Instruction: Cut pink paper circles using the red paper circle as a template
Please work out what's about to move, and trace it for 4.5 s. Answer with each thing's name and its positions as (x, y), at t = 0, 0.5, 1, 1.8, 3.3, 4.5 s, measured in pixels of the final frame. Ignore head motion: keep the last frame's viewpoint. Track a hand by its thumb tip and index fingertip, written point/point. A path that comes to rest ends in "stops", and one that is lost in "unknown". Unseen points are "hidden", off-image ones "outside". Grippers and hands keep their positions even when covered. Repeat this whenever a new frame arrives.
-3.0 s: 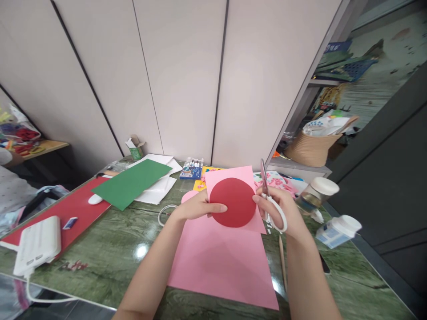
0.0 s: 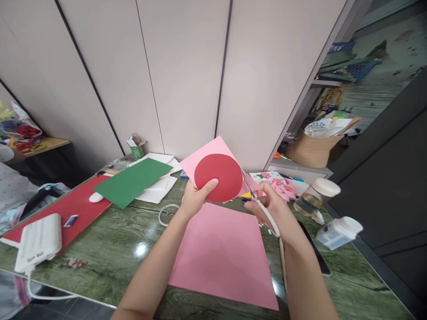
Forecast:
right hand: (244, 202)/(262, 200) (246, 204)/(260, 200) (245, 204)/(257, 198) (248, 204)/(256, 176) (247, 204)/(257, 175) (244, 207)/(253, 175)

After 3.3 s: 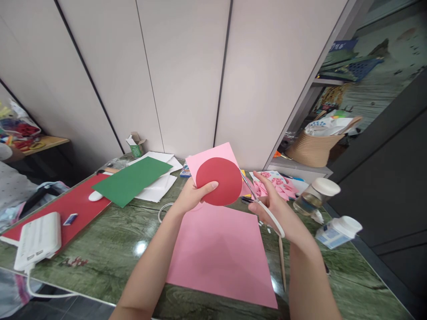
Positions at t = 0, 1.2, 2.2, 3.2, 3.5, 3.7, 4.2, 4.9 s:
red paper circle: (219, 181) (217, 184) (218, 188) (216, 192) (216, 194) (216, 194) (215, 196) (214, 200)
small pink paper sheet: (220, 152) (218, 155) (221, 160) (222, 164) (222, 166) (221, 166) (222, 168) (224, 173)
left hand: (217, 183)/(216, 178) (214, 186)/(215, 179) (215, 190)/(216, 180) (213, 194)/(215, 185) (213, 195)/(216, 186) (213, 196)/(216, 187) (212, 197)/(216, 189) (211, 201)/(218, 189)
right hand: (247, 203)/(257, 175) (244, 206)/(253, 175) (245, 208)/(252, 176) (246, 212)/(250, 179) (245, 212)/(248, 179) (244, 212)/(249, 180) (246, 215)/(250, 181) (242, 215)/(245, 181)

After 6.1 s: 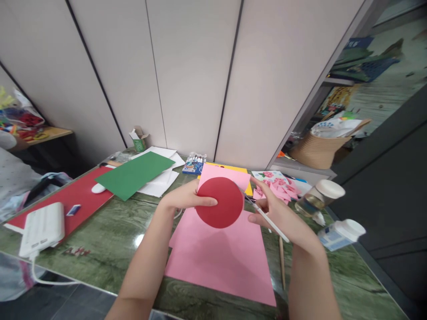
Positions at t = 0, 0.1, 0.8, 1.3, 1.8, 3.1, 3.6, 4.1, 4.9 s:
red paper circle: (220, 202) (219, 202) (218, 203) (218, 204) (228, 221) (244, 191) stops
small pink paper sheet: (234, 176) (233, 176) (234, 177) (235, 179) (250, 200) (269, 175) (269, 174) stops
white-handled scissors: (256, 205) (255, 205) (256, 209) (258, 210) (272, 191) (294, 188) stops
left hand: (217, 203)/(223, 193) (217, 203)/(224, 193) (216, 204)/(222, 195) (214, 204)/(222, 192) (225, 220)/(223, 218) (242, 194)/(236, 201) stops
right hand: (248, 213)/(252, 180) (248, 214)/(251, 180) (248, 215)/(250, 181) (251, 221)/(250, 183) (265, 196)/(254, 192) (266, 191)/(282, 191) (266, 193)/(279, 191) stops

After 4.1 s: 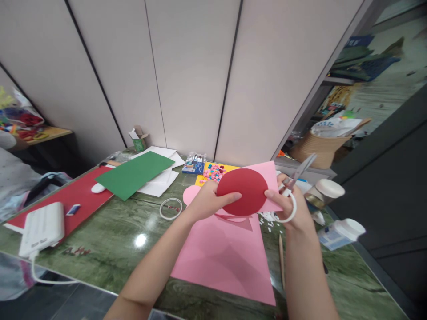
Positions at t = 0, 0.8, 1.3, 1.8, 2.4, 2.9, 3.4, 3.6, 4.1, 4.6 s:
red paper circle: (242, 192) (242, 192) (241, 191) (240, 191) (240, 190) (239, 190) (239, 190) (239, 190) (218, 167) (219, 169)
small pink paper sheet: (266, 172) (266, 172) (265, 172) (262, 170) (262, 171) (262, 171) (262, 170) (262, 170) (238, 147) (239, 148)
white-handled scissors: (290, 188) (290, 187) (288, 188) (286, 186) (285, 186) (285, 186) (285, 186) (286, 185) (268, 195) (252, 197)
left hand: (240, 195)/(237, 198) (240, 195)/(237, 199) (239, 194)/(235, 197) (239, 192)/(238, 195) (238, 192)/(237, 196) (238, 192)/(237, 195) (238, 192)/(235, 198) (236, 190)/(232, 196) (215, 171)/(216, 177) (215, 171)/(217, 170)
right hand: (265, 192)/(277, 189) (265, 192)/(278, 189) (263, 191)/(276, 189) (262, 190)/(274, 188) (261, 190)/(274, 187) (261, 190)/(274, 187) (262, 191)/(274, 187) (265, 186)/(275, 184) (261, 198)/(262, 189) (245, 198)/(253, 173)

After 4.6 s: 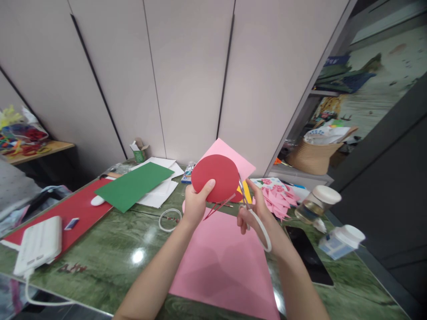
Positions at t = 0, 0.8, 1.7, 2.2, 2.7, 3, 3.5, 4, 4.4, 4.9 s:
red paper circle: (216, 179) (221, 183) (218, 182) (217, 182) (219, 185) (218, 185) (216, 185) (217, 190) stops
small pink paper sheet: (234, 158) (240, 160) (238, 159) (236, 159) (238, 161) (237, 161) (236, 163) (239, 167) stops
left hand: (212, 181)/(214, 179) (218, 187)/(219, 191) (215, 185)/(215, 188) (215, 185)/(215, 185) (216, 188)/(216, 192) (215, 187)/(215, 189) (213, 188)/(213, 187) (216, 191)/(215, 190) (213, 191)/(213, 189) (212, 193)/(211, 195)
right hand: (241, 207)/(249, 182) (242, 204)/(249, 181) (239, 206)/(247, 183) (241, 207)/(247, 184) (242, 207)/(246, 182) (242, 208)/(248, 182) (241, 211)/(249, 182) (243, 212)/(250, 183) (242, 213)/(251, 183) (243, 216)/(249, 185)

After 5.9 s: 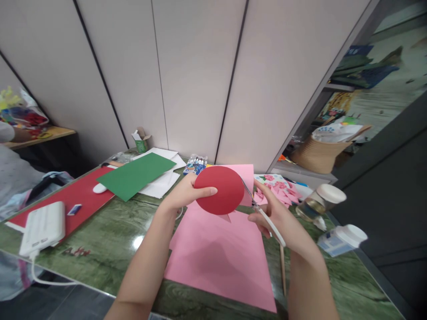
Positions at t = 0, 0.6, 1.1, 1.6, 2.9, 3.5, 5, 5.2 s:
red paper circle: (220, 190) (221, 194) (219, 194) (221, 209) (244, 200) (241, 199) (220, 172) (223, 174)
small pink paper sheet: (246, 173) (248, 179) (247, 180) (253, 206) (268, 220) (266, 218) (251, 169) (256, 173)
white-handled scissors: (258, 207) (257, 208) (257, 210) (295, 227) (289, 197) (285, 197) (253, 201) (255, 201)
left hand: (217, 191)/(218, 190) (218, 195)/(218, 197) (216, 195)/(212, 200) (217, 209)/(214, 211) (241, 194)/(237, 202) (241, 200)/(235, 201) (217, 173)/(216, 172) (219, 175)/(218, 175)
right hand: (247, 213)/(252, 181) (247, 214)/(254, 182) (246, 214)/(254, 183) (293, 242)/(273, 221) (264, 203)/(278, 201) (261, 201)/(275, 199) (243, 202)/(249, 180) (244, 201)/(250, 180)

